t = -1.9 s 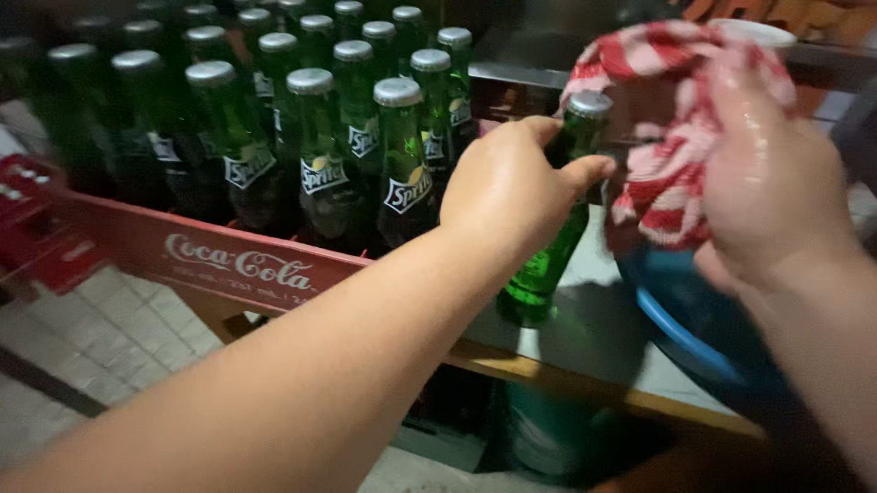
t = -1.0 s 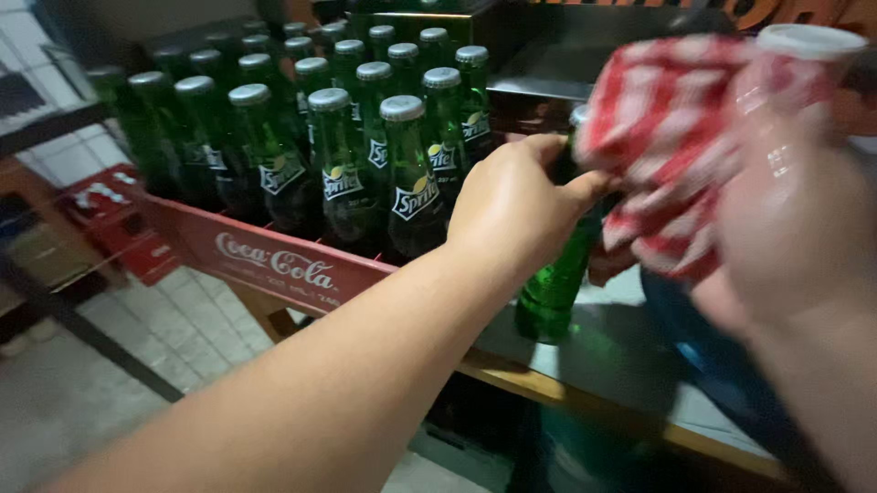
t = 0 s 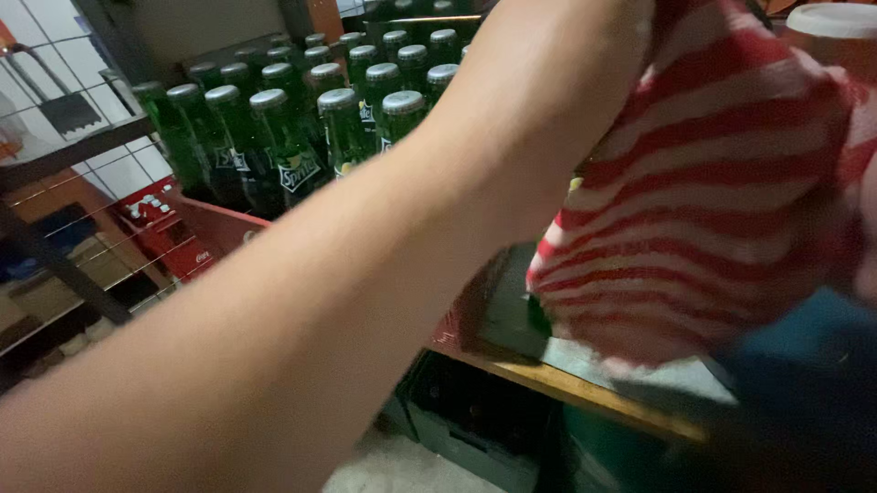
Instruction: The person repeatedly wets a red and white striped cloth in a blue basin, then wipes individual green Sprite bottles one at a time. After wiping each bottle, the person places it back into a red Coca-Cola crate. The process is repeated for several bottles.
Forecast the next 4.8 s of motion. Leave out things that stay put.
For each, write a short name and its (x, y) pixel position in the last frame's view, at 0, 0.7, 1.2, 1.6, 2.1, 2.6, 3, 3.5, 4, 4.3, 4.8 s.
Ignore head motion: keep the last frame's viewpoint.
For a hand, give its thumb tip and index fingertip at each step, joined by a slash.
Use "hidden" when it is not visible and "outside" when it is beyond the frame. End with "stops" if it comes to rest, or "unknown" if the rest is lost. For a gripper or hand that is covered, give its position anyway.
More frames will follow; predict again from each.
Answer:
green Sprite bottle: (539, 312) (539, 312) (559, 227) (559, 225) (556, 234) (524, 247) (528, 204) (494, 225) (508, 233) (512, 202) (512, 237)
red and white striped cloth: (685, 205) (734, 245) (583, 260) (605, 257) (611, 255) (569, 293) (561, 254) (531, 280) (543, 297) (549, 277) (544, 304)
left hand: outside/(693, 36) (543, 138)/(532, 140) (623, 109)/(607, 96) (611, 107)/(601, 88) (620, 129)/(590, 113) (563, 148)/(547, 123) (564, 142)/(532, 101) (509, 186)/(486, 158) (518, 167)/(490, 141) (539, 174)/(517, 138) (538, 230)/(515, 181)
right hand: (696, 134)/(620, 120) (580, 153)/(559, 109) (620, 185)/(590, 153) (615, 170)/(595, 172) (623, 175)/(610, 180) (572, 204)/(555, 202) (569, 197)/(552, 174) (533, 225)/(516, 205) (546, 231)/(527, 192) (557, 226)/(538, 177) (561, 266)/(543, 208)

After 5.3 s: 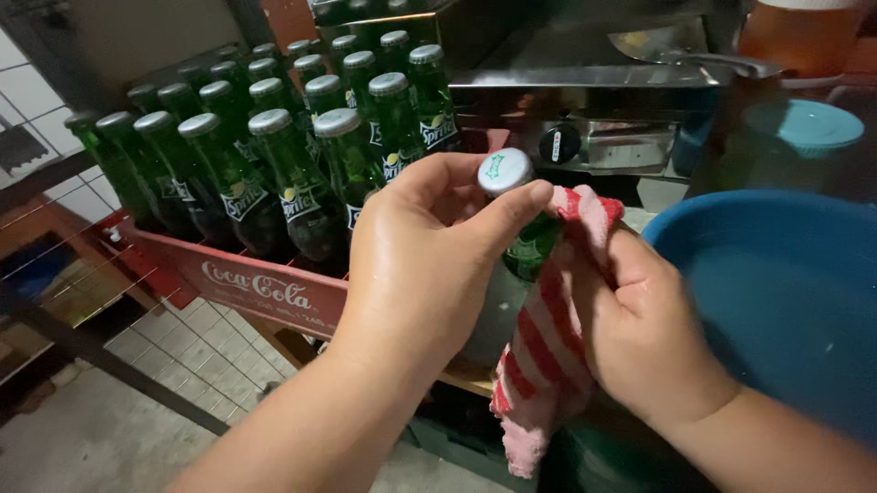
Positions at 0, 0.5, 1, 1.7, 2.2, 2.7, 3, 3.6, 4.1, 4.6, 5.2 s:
green Sprite bottle: (528, 240) (536, 239) (506, 237) (491, 233) (494, 239) (474, 281) (478, 303) (474, 315) (465, 309) (463, 310) (479, 295)
red and white striped cloth: (551, 326) (554, 322) (529, 320) (524, 301) (526, 314) (518, 341) (536, 373) (540, 373) (526, 363) (507, 372) (518, 362)
left hand: (534, 191)/(510, 174) (536, 194)/(507, 143) (494, 212)/(485, 140) (510, 182)/(489, 165) (505, 186)/(503, 182) (458, 198)/(464, 236) (454, 237)/(459, 263) (439, 277)/(451, 290) (452, 310)/(450, 276) (467, 302)/(468, 272) (468, 255)/(466, 249)
right hand: (563, 253)/(548, 207) (581, 251)/(550, 209) (552, 245)/(528, 183) (542, 247)/(515, 203) (552, 261)/(523, 205) (549, 318)/(517, 255) (564, 309)/(541, 287) (565, 313)/(550, 307) (544, 302)/(527, 295) (533, 316)/(497, 284) (541, 305)/(516, 278)

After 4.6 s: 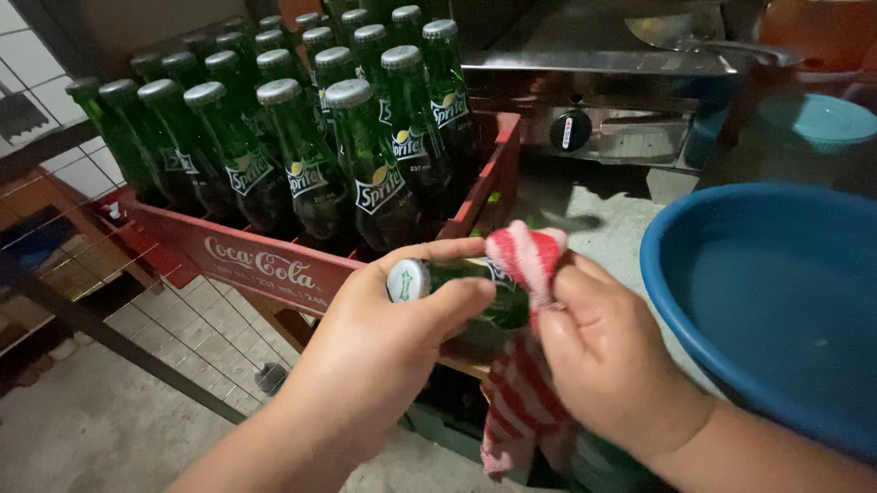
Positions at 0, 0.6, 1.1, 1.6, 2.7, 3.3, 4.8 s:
green Sprite bottle: (482, 292) (499, 276) (505, 291) (470, 277) (500, 289) stops
red and white striped cloth: (523, 356) (535, 347) (556, 359) (506, 348) (545, 356) (549, 356) (554, 357)
left hand: (489, 282)/(488, 253) (491, 235)/(487, 230) (491, 265)/(487, 271) (506, 289)/(498, 249) (519, 310)/(478, 213) (499, 263)/(468, 279) (492, 273)/(483, 237)
right hand: (552, 301)/(517, 267) (562, 290)/(536, 262) (589, 297)/(571, 284) (537, 302)/(511, 285) (572, 290)/(531, 246) (578, 282)/(543, 246) (584, 292)/(561, 270)

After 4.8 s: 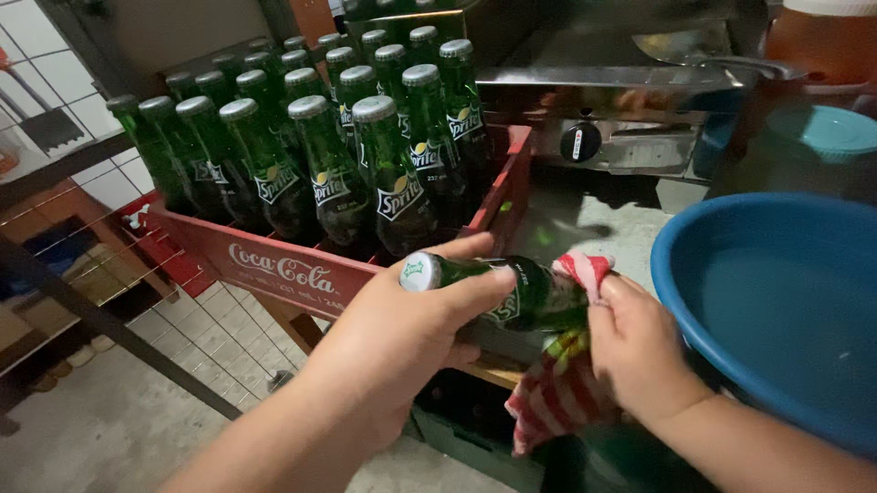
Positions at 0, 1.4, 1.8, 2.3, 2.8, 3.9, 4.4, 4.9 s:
green Sprite bottle: (514, 293) (516, 280) (508, 277) (504, 278) (522, 277) (432, 277) (437, 269) (453, 285)
red and white striped cloth: (565, 363) (555, 356) (546, 349) (542, 360) (545, 356) (556, 354) (596, 357) (579, 357)
left hand: (503, 277)/(494, 246) (520, 269)/(498, 263) (507, 292)/(508, 242) (515, 275)/(517, 237) (528, 216)/(526, 231) (363, 203)/(402, 231) (390, 213)/(428, 219) (374, 235)/(408, 252)
right hand: (593, 300)/(570, 278) (587, 289)/(554, 261) (573, 295)/(542, 261) (567, 282)/(540, 271) (594, 267)/(554, 255) (589, 228)/(521, 253) (601, 203)/(545, 255) (649, 209)/(593, 245)

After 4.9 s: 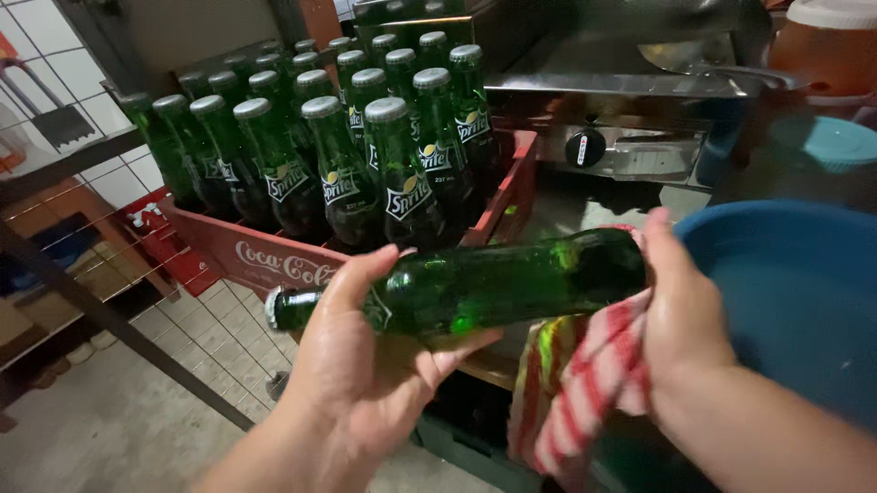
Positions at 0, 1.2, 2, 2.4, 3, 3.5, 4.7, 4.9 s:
green Sprite bottle: (466, 288) (447, 253) (444, 261) (451, 260) (454, 259) (462, 274) (453, 240) (457, 228)
red and white striped cloth: (589, 363) (598, 342) (593, 336) (615, 352) (603, 315) (628, 388) (605, 383) (589, 355)
left hand: (389, 236)/(422, 254) (395, 169)/(433, 205) (383, 188)/(444, 226) (440, 216)/(469, 223) (397, 206)/(421, 232) (388, 216)/(423, 245) (464, 199)/(479, 200) (444, 156)/(465, 170)
right hand: (662, 215)/(605, 251) (705, 208)/(584, 236) (694, 207)/(628, 239) (637, 180)/(565, 224) (730, 227)/(598, 232) (641, 194)/(585, 248) (583, 243)/(541, 278) (626, 218)/(568, 233)

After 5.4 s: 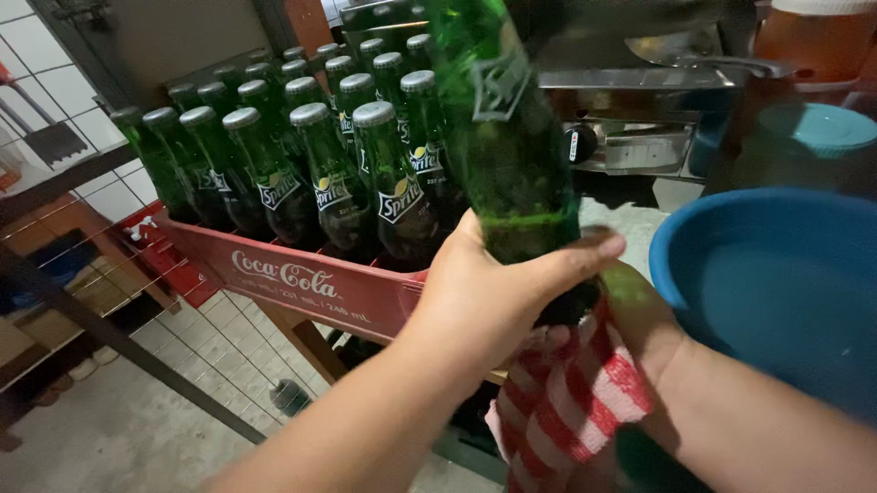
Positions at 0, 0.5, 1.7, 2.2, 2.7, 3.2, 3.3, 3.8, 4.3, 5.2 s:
green Sprite bottle: (514, 157) (497, 186) (447, 149) (464, 175) (496, 201) (530, 274) (538, 275) (554, 276) (540, 277) (552, 267)
red and white striped cloth: (569, 397) (594, 325) (571, 369) (650, 228) (583, 220) (561, 157) (554, 157) (564, 151) (589, 151) (576, 149)
left hand: (614, 243)/(554, 221) (572, 269)/(555, 246) (501, 234)/(513, 219) (528, 254)/(521, 235) (545, 307)/(501, 300) (543, 380)/(538, 362) (560, 377)/(571, 347) (543, 381)/(556, 395) (557, 386)/(555, 396) (561, 394)/(562, 366)
right hand: (564, 245)/(533, 272) (602, 196)/(566, 214) (558, 287)/(518, 303) (594, 211)/(560, 246) (517, 210)/(519, 242) (559, 71)/(518, 127) (579, 62)/(527, 118) (600, 52)/(535, 110) (576, 91)/(560, 134) (576, 70)/(564, 132)

